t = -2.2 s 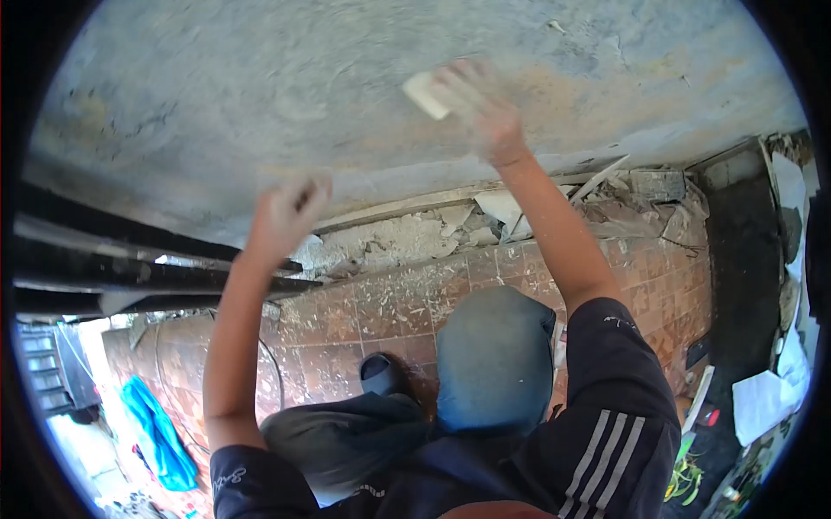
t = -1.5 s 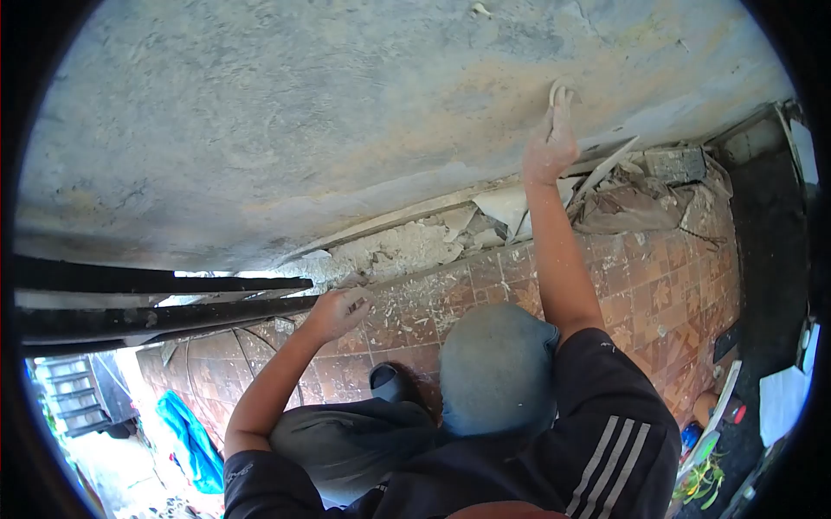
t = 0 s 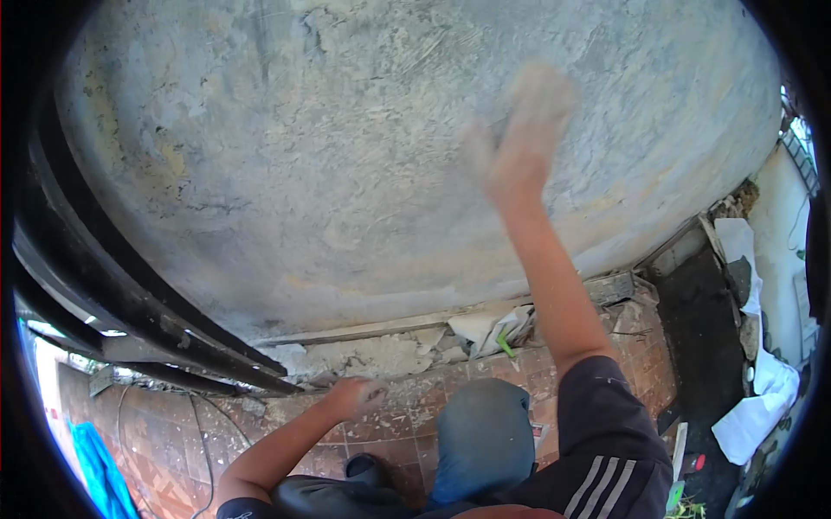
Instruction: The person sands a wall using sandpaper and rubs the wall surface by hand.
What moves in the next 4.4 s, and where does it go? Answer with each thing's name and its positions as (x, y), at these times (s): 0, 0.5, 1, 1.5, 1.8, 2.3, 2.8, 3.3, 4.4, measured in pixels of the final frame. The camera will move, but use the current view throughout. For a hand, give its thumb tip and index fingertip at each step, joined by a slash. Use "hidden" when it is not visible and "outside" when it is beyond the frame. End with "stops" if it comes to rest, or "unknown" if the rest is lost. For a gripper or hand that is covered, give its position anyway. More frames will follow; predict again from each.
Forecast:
pale folded sandpaper: (541, 86) (577, 51) (563, 59) (574, 3) (598, 24) (587, 13) (537, 39) (509, 81) outside
left hand: (382, 398)/(383, 390) (389, 397)/(390, 389) (390, 392)/(391, 384) (391, 390)/(391, 384) (395, 388)/(396, 379) (400, 403)/(401, 396) (413, 401)/(414, 390) (408, 371)/(406, 360) (390, 391)/(387, 377)
right hand: (445, 134)/(530, 78) (514, 82)/(573, 49) (530, 70)/(555, 38) (533, 28)/outside (569, 33)/(581, 7) (577, 19)/outside (572, 41)/(552, 11) (547, 65)/(524, 47) outside

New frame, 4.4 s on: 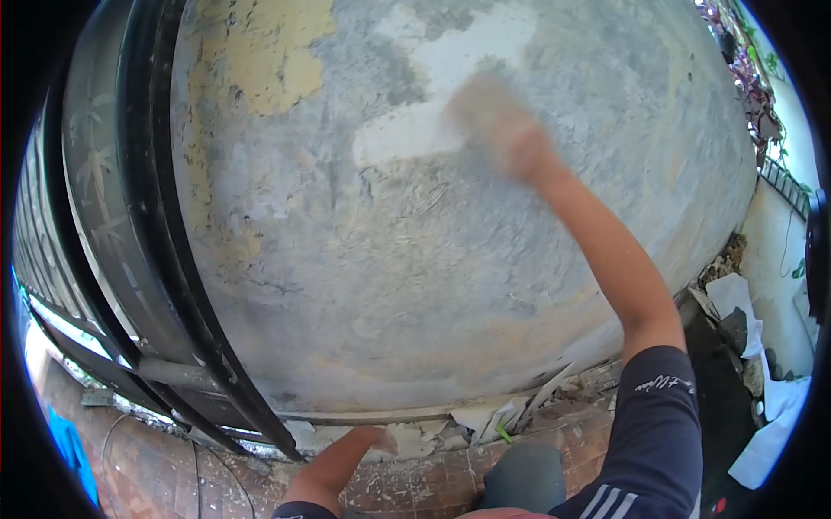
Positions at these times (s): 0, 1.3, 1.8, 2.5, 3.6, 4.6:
pale folded sandpaper: (475, 99) (503, 102) (592, 26) (655, 16) (523, 31) (616, 29)
left hand: (395, 462)/(392, 452) (425, 458)/(413, 445) (421, 457)/(403, 448) (451, 442)/(416, 430) (421, 438)/(393, 432) (427, 438)/(397, 433)
right hand: (477, 139)/(461, 117) (556, 71)/(544, 44) (603, 53)/(592, 41) (628, 13)/(627, 0) (546, 21)/outside (616, 49)/(620, 32)

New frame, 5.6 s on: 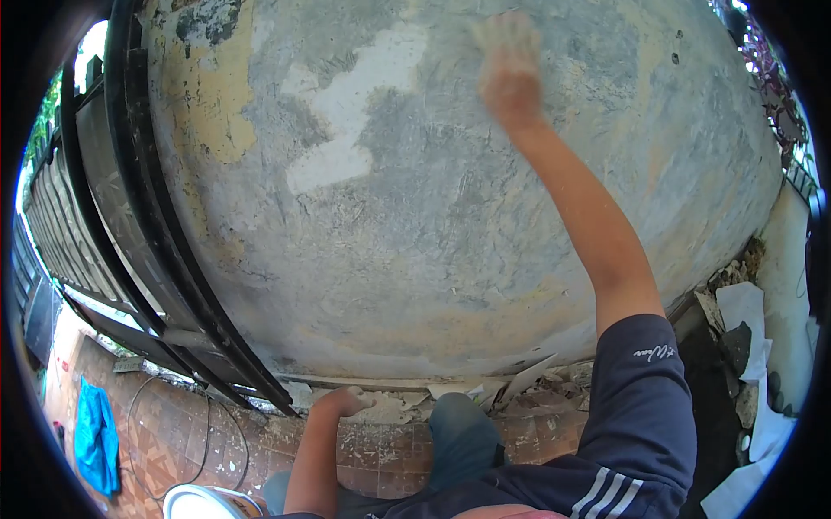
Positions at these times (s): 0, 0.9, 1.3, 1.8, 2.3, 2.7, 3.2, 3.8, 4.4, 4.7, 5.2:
pale folded sandpaper: (503, 35) (497, 75) (622, 32) (436, 141) (361, 218) (406, 57) hidden hidden hidden (432, 335) hidden
left hand: (377, 402)/(359, 393) (372, 410)/(355, 401) (368, 413)/(350, 400) (357, 409)/(340, 399) (357, 410)/(341, 405) (365, 417)/(350, 406) (359, 410)/(341, 401) (357, 404)/(341, 393) (347, 367)/(354, 373) (338, 382)/(344, 392) (357, 431)/(350, 429)
right hand: (488, 61)/(488, 33) (507, 97)/(498, 78) (609, 42)/(606, 39) (462, 143)/(448, 136) (377, 188)/(359, 188) (425, 79)/(427, 84) (384, 3)/outside (394, 30)/(368, 3) (405, 273)/(386, 254) (433, 333)/(424, 326) (429, 409)/(430, 407)

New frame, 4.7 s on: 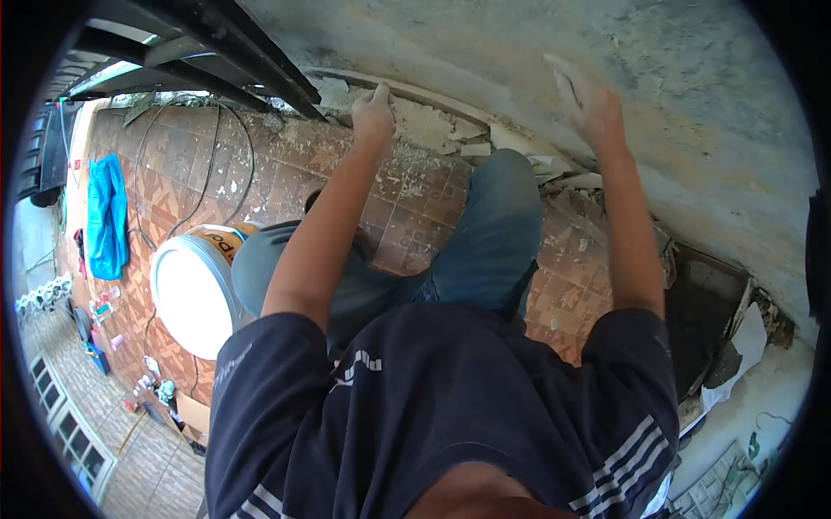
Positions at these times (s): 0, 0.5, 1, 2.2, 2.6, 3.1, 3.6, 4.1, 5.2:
left hand: (384, 85)/(387, 101) (388, 158)/(379, 152) (402, 166)/(399, 161) (433, 153)/(436, 136) (407, 130)/(407, 106) (410, 118)/(394, 110) (408, 120)/(391, 99) (398, 119)/(377, 101) (349, 120)/(332, 111)
right hand: (564, 74)/(555, 57) (482, 154)/(483, 150) (473, 151)/(477, 148) unknown

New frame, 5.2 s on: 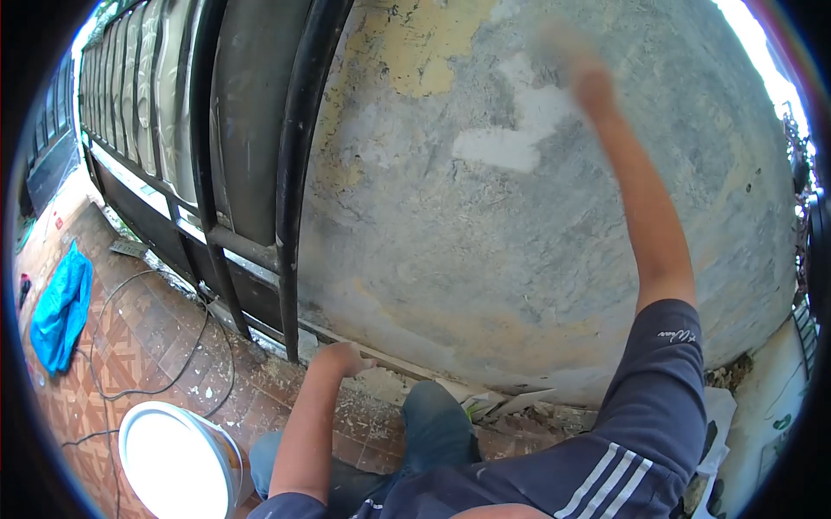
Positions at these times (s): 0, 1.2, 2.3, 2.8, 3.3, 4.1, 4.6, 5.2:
pale folded sandpaper: (557, 39) outside outside outside outside outside outside outside
left hand: (378, 364)/(355, 357) (368, 367)/(347, 357) (369, 364)/(350, 354) (389, 358)/(371, 349) (307, 402)/(300, 396) outside outside unknown
right hand: (542, 75)/(526, 59) (544, 7)/outside (620, 5)/outside (610, 4)/outside outside outside outside outside

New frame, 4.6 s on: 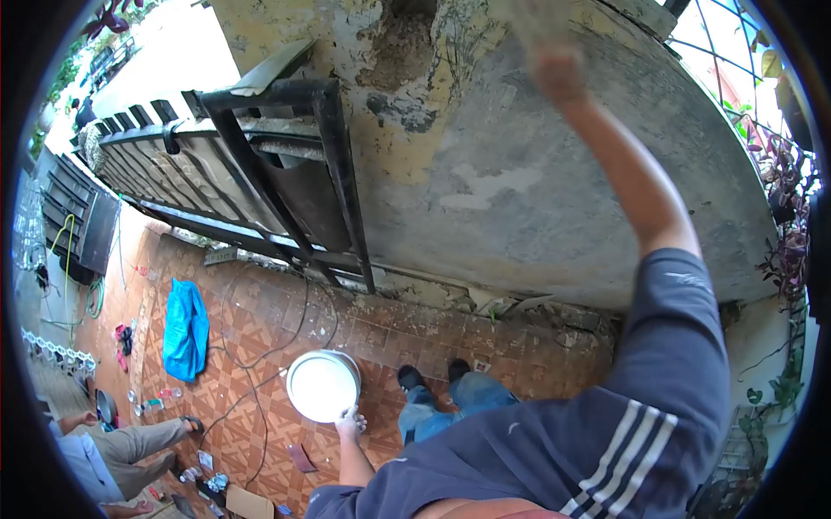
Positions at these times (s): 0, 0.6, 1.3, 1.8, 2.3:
pale folded sandpaper: (535, 16) (470, 72) (518, 30) (514, 45) (533, 136)
left hand: (353, 406)/(351, 407) (350, 423)/(349, 425) (350, 408)/(350, 409) (353, 409)/(353, 410) (386, 396)/(388, 398)
right hand: (535, 46)/(521, 21) (488, 88)/(462, 75) (538, 57)/(516, 45) (529, 82)/(515, 66) (549, 121)/(541, 107)

